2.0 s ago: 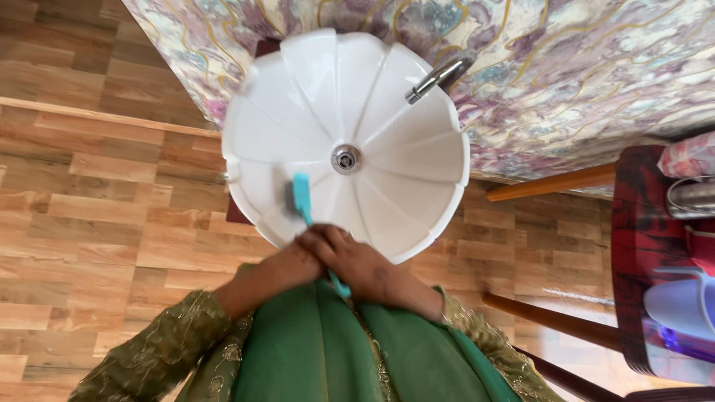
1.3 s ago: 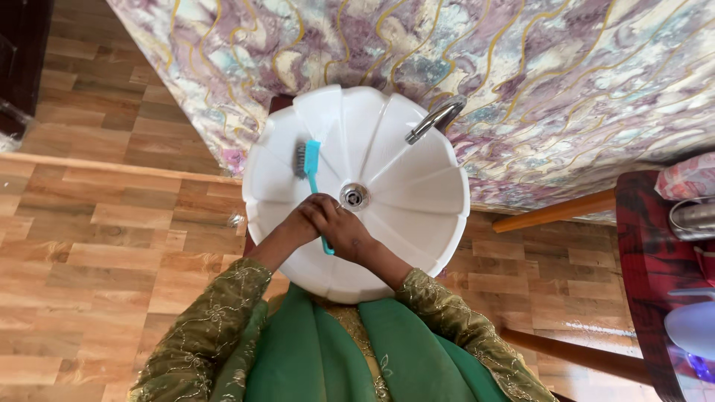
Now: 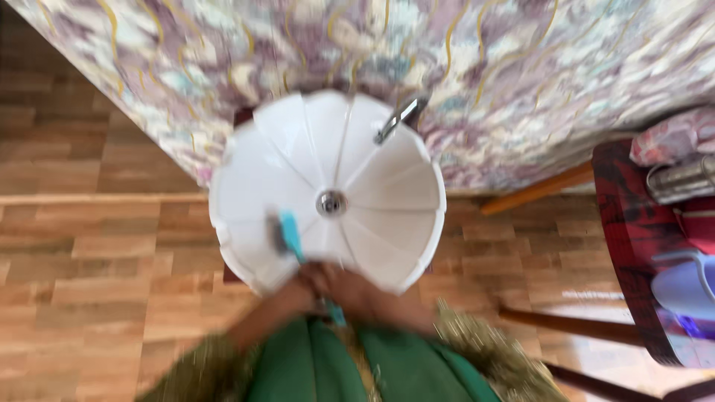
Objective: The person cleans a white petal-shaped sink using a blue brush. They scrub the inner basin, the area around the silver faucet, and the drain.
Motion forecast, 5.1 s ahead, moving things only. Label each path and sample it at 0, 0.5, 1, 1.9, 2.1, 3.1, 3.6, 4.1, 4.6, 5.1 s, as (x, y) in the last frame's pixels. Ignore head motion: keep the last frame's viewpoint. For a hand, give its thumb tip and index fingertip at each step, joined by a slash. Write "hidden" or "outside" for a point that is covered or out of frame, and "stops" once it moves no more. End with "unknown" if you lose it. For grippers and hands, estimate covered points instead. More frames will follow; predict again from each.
blue scrub brush: (302, 259) (315, 248) (329, 249) (333, 236) (306, 170) (271, 180) (271, 186) (266, 189) (281, 205) (302, 226)
left hand: (321, 280)/(326, 268) (332, 275)/(338, 265) (337, 276)/(343, 265) (326, 275)/(332, 264) (313, 207)/(315, 197) (307, 238)/(307, 229) (301, 216)/(301, 206) (290, 222)/(295, 210) (309, 243)/(314, 232) (322, 270)/(326, 258)
right hand: (330, 298)/(300, 268) (337, 283)/(310, 258) (340, 278)/(312, 256) (335, 272)/(312, 251) (311, 216)/(290, 197) (301, 235)/(274, 220) (300, 234)/(263, 219) (291, 242)/(258, 220) (304, 254)/(271, 223) (319, 270)/(285, 232)

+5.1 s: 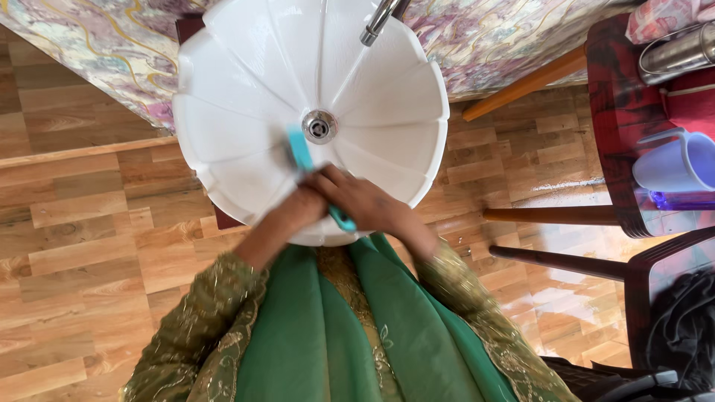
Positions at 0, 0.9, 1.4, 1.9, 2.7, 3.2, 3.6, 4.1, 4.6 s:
blue scrub brush: (308, 172) (366, 137) (343, 120) (314, 95) (330, 85) (308, 96) (316, 159) (319, 151) (318, 140)
left hand: (332, 214)/(334, 201) (337, 171)/(342, 165) (341, 154)/(348, 148) (313, 137)/(322, 136) (329, 124)/(328, 127) (313, 141)/(320, 138) (317, 197)/(326, 193) (311, 191)/(320, 186) (332, 189)/(341, 180)
right hand: (343, 218)/(302, 183) (339, 168)/(331, 145) (336, 157)/(325, 117) (303, 127)/(300, 88) (316, 119)/(313, 80) (302, 129)/(297, 92) (320, 176)/(308, 140) (309, 167)/(297, 136) (328, 174)/(309, 129)

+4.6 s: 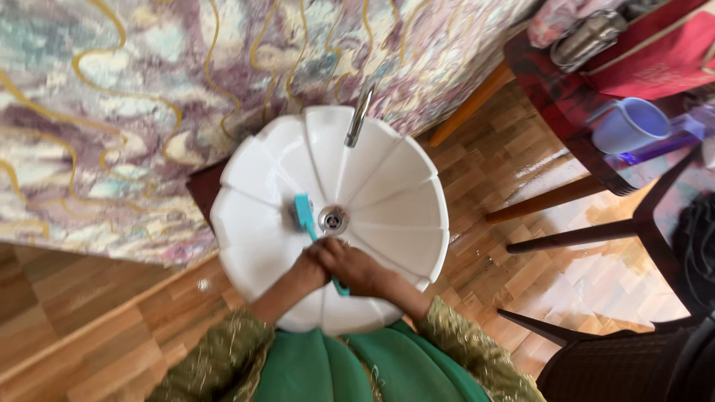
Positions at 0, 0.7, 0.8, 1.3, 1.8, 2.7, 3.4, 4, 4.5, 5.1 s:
blue scrub brush: (314, 237) (352, 281) (341, 254) (350, 248) (343, 253) (349, 255) (340, 248) (336, 245) (354, 271) (342, 295)
left hand: (342, 267)/(347, 255) (368, 305)/(372, 291) (362, 280)/(363, 265) (365, 267)/(368, 252) (366, 284)/(362, 272) (358, 277)/(358, 267) (355, 272)/(353, 260) (356, 275)/(349, 257) (373, 285)/(369, 269) (377, 305)/(370, 286)
right hand: (337, 274)/(306, 246) (395, 325)/(351, 298) (360, 289)/(326, 277) (370, 288)/(334, 274) (372, 299)/(334, 280) (377, 295)/(341, 281) (376, 294)/(338, 279) (371, 282)/(336, 276) (400, 310)/(366, 290) (368, 351)/(351, 336)

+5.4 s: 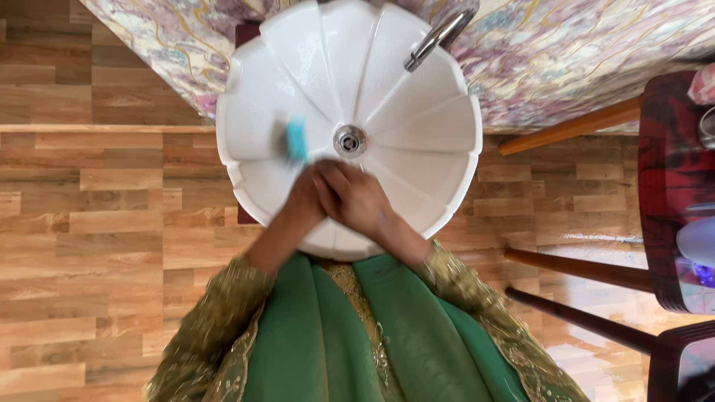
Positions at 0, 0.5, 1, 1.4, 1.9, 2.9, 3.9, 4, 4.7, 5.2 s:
blue scrub brush: (303, 161) (287, 167) (292, 152) (274, 145) (317, 200) (342, 187) (363, 130) (369, 133) (356, 150) (353, 175)
left hand: (339, 188)/(335, 185) (333, 201)/(335, 189) (306, 191)/(307, 173) (296, 188)/(296, 170) (314, 235)/(316, 211) (316, 215)/(342, 212) (366, 178)/(366, 166) (372, 179)/(372, 166) (373, 185)/(374, 171) (373, 211)/(371, 192)
right hand: (319, 184)/(320, 168) (316, 198)/(311, 181) (277, 194)/(279, 181) (263, 182)/(272, 176) (270, 231)/(294, 227) (323, 210)/(331, 205) (326, 174)/(337, 164) (329, 172)/(340, 161) (367, 195)/(354, 174) (358, 203)/(352, 190)

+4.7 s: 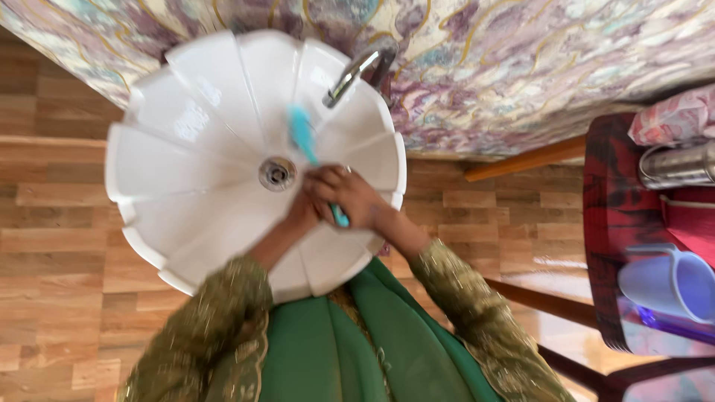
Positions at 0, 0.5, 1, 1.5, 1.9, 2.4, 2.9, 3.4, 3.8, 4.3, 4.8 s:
blue scrub brush: (313, 161) (309, 185) (292, 185) (306, 221) (298, 210) (289, 244) (288, 210) (300, 241) (271, 222) (294, 217) (292, 220)
left hand: (333, 196)/(334, 182) (334, 223)/(333, 203) (316, 208)/(319, 192) (330, 234)/(337, 217) (317, 237)/(324, 218) (307, 263)/(313, 247) (304, 239)/(310, 223) (311, 270)/(317, 246) (296, 245)/(296, 232) (286, 243)/(285, 218) (305, 249)/(308, 229)
right hand: (317, 207)/(304, 185) (305, 215)/(299, 201) (280, 217)/(276, 203) (306, 248)/(298, 228) (291, 253)/(286, 230) (288, 284)/(280, 257) (279, 258)/(272, 234) (287, 279)/(286, 254) (286, 261)/(271, 227) (247, 269)/(230, 249) (249, 293)/(262, 283)

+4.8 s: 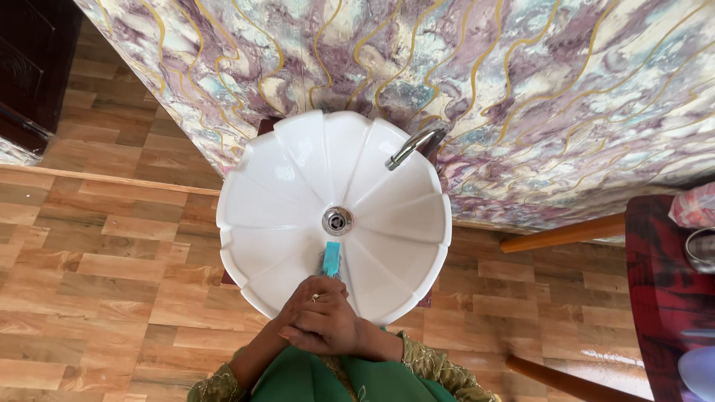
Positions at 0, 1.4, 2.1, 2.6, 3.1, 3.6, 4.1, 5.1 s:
blue scrub brush: (330, 275) (337, 234) (336, 234) (337, 235) (342, 239) (366, 300) (352, 274) (358, 283)
left hand: (337, 305)/(342, 286) (352, 265)/(351, 254) (354, 267)/(346, 260) (351, 264)/(349, 252) (345, 265)/(347, 251) (377, 317)/(381, 303) (360, 301)/(362, 282) (365, 305)/(367, 287)
right hand: (284, 336)/(296, 329) (313, 272)/(320, 271) (312, 275)/(319, 274) (314, 284)/(318, 277) (321, 266)/(322, 250) (363, 322)/(361, 306) (359, 330)/(350, 304) (360, 335)/(354, 310)

